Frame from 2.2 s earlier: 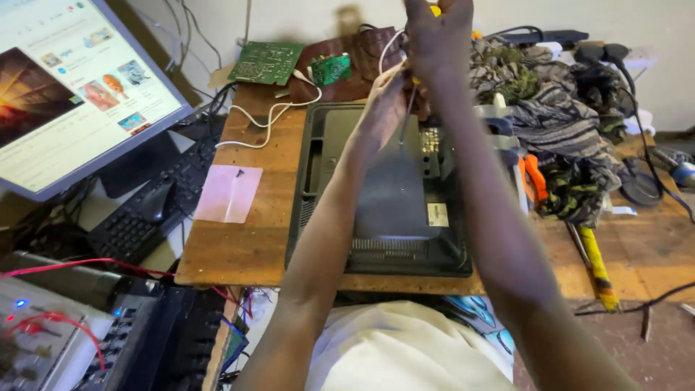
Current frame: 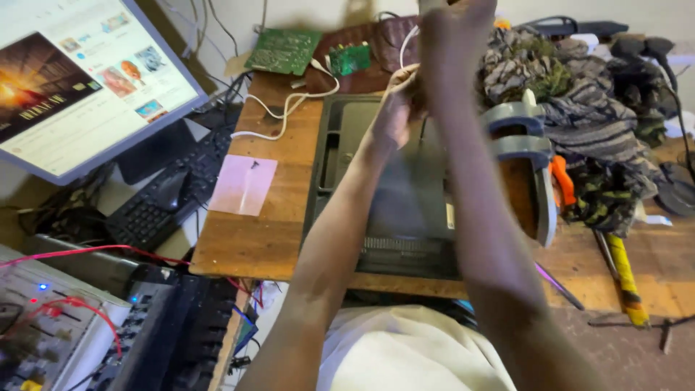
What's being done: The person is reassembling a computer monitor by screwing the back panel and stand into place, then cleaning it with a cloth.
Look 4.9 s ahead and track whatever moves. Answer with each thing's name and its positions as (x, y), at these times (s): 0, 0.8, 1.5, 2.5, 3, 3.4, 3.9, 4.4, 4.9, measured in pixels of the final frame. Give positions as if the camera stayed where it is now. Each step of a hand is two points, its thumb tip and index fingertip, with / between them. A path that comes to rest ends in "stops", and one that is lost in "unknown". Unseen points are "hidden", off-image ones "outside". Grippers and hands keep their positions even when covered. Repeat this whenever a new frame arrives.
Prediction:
blue and yellow screwdriver: (429, 60) (431, 57) (466, 48) (436, 64) (438, 62) (440, 67) (446, 53) (500, 71) (487, 95)
left hand: (427, 74)/(427, 84) (426, 93)/(431, 92) (444, 111)/(447, 98) (252, 170)/(248, 162) (262, 156)/(262, 158) (385, 123)/(389, 123) (421, 130)/(417, 137) (424, 185)/(429, 182) (419, 188)/(429, 184)

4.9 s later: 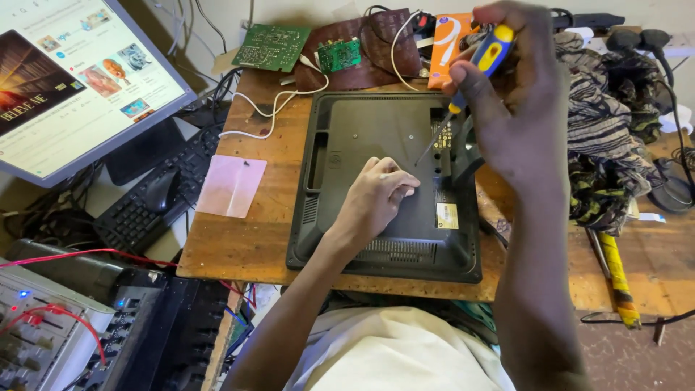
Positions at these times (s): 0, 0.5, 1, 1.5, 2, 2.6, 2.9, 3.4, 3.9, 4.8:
blue and yellow screwdriver: (462, 98) (457, 116) (452, 121) (452, 119) (444, 119) (437, 114) (429, 120) (431, 111) (432, 119) (432, 122)
left hand: (407, 188)/(416, 184) (407, 189)/(413, 184) (406, 187)/(412, 186) (406, 185)/(410, 186) (409, 187)/(411, 184) (421, 185)/(420, 184) (415, 183)/(421, 186) (427, 181)/(404, 181) stops
right hand: (453, 60)/(480, 24) (447, 81)/(471, 44) (441, 86)/(463, 52) (444, 84)/(466, 50) (426, 96)/(445, 63) (411, 101)/(431, 62) (434, 109)/(425, 45) (404, 101)/(442, 65) (402, 90)/(439, 65) (427, 86)/(451, 49)

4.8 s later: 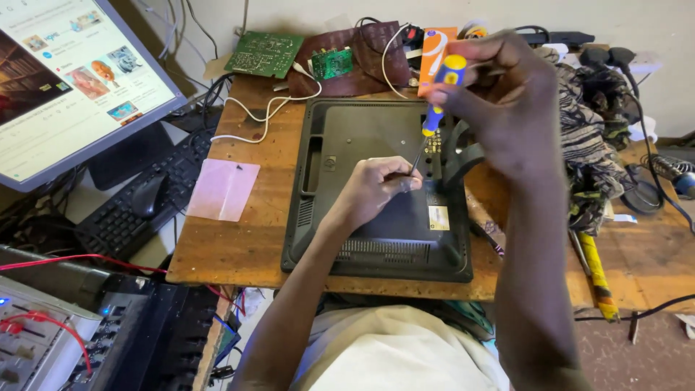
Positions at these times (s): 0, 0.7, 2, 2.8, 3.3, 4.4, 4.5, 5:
blue and yellow screwdriver: (432, 122) (431, 128) (438, 119) (447, 131) (436, 121) (438, 123) (435, 128) (432, 126)
left hand: (420, 183)/(411, 187) (422, 182)/(408, 178) (449, 143)/(437, 111) (442, 129)/(442, 122) (435, 127)/(431, 102) (432, 124)/(435, 145) (423, 123)/(440, 137) (439, 135)/(442, 130)
right hand: (428, 87)/(450, 53) (410, 90)/(456, 55) (404, 94)/(456, 76) (419, 82)/(435, 85) (421, 93)/(451, 70) (427, 97)/(415, 75) (435, 103)/(411, 76) (412, 84)/(439, 86)

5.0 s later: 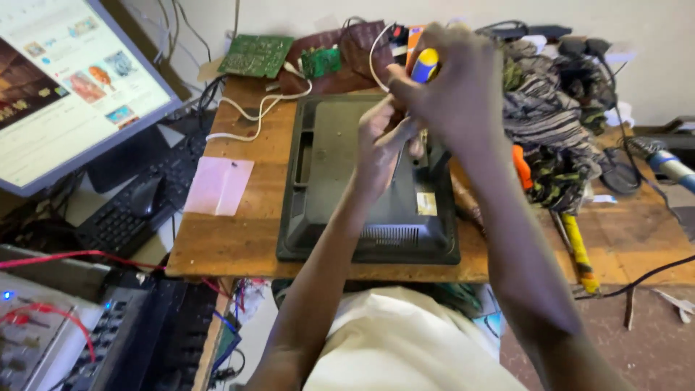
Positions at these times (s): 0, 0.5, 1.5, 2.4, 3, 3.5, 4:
left hand: (420, 117)/(422, 113) (397, 112)/(412, 125) (411, 113)/(423, 120) (397, 116)/(423, 115) (406, 120)/(418, 111) (401, 118)/(403, 137) (247, 155)/(246, 135)
right hand: (392, 69)/(416, 71) (392, 84)/(392, 70) (395, 66)/(398, 52) (414, 97)/(394, 70) (401, 96)/(390, 63) (393, 92)/(396, 59) (394, 55)/(412, 26)

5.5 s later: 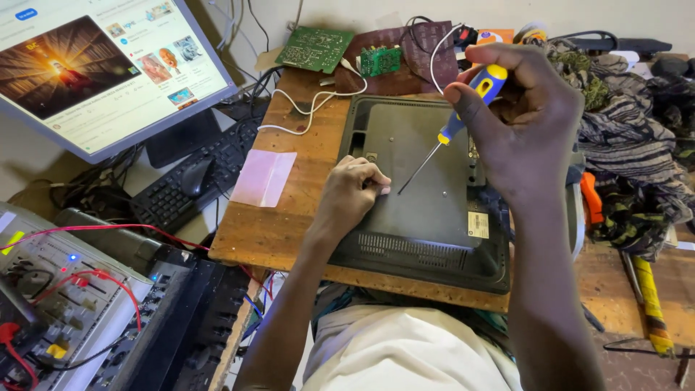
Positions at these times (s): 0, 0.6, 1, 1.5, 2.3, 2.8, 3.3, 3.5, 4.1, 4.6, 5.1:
blue and yellow screwdriver: (451, 129) (441, 130) (431, 131) (430, 131) (423, 126) (420, 128) (408, 132) (397, 129) (383, 135) (389, 131) (401, 125)
small dark screw: (387, 189) (385, 191) (380, 191) (379, 196) (374, 192) (373, 192) (374, 193) (374, 192) (364, 197) (363, 192) (366, 191)
left hand: (382, 186)/(387, 188) (380, 188)/(383, 190) (379, 187)/(384, 170) (377, 189)/(388, 173) (377, 189)/(388, 174) (376, 189)/(386, 172) (377, 189)/(389, 175) (388, 185)/(388, 173) (388, 178)/(397, 162) (387, 175)/(393, 172) (390, 176)/(389, 173)
right hand: (451, 83)/(472, 55) (437, 84)/(456, 58) (425, 87)/(441, 62) (426, 86)/(442, 64) (419, 84)/(437, 58) (415, 88)/(430, 64) (389, 102)/(410, 76) (354, 98)/(390, 95) (371, 116)/(390, 86) (401, 108)/(374, 88) (377, 110)/(382, 82)

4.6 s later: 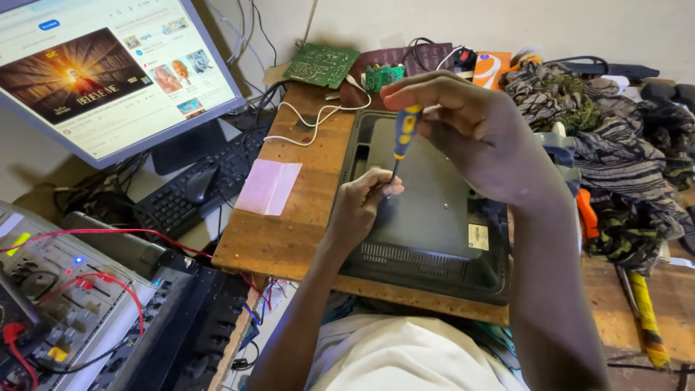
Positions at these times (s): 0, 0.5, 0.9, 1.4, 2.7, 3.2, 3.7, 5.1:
blue and yellow screwdriver: (401, 144) (412, 140) (409, 143) (399, 145) (411, 143) (417, 137) (405, 138) (414, 148)
left hand: (393, 187)/(398, 185) (396, 188)/(395, 185) (398, 187)/(397, 177) (395, 190)/(400, 182) (446, 157)/(439, 143) (424, 156)/(428, 122) (432, 150)/(420, 143) (437, 143)/(434, 141)
right hand: (413, 124)/(389, 105) (390, 125)/(396, 100) (388, 120)/(408, 100) (404, 126)/(391, 105) (413, 124)/(383, 105) (374, 111)/(427, 110) (410, 114)/(391, 103) (389, 144)/(408, 127)

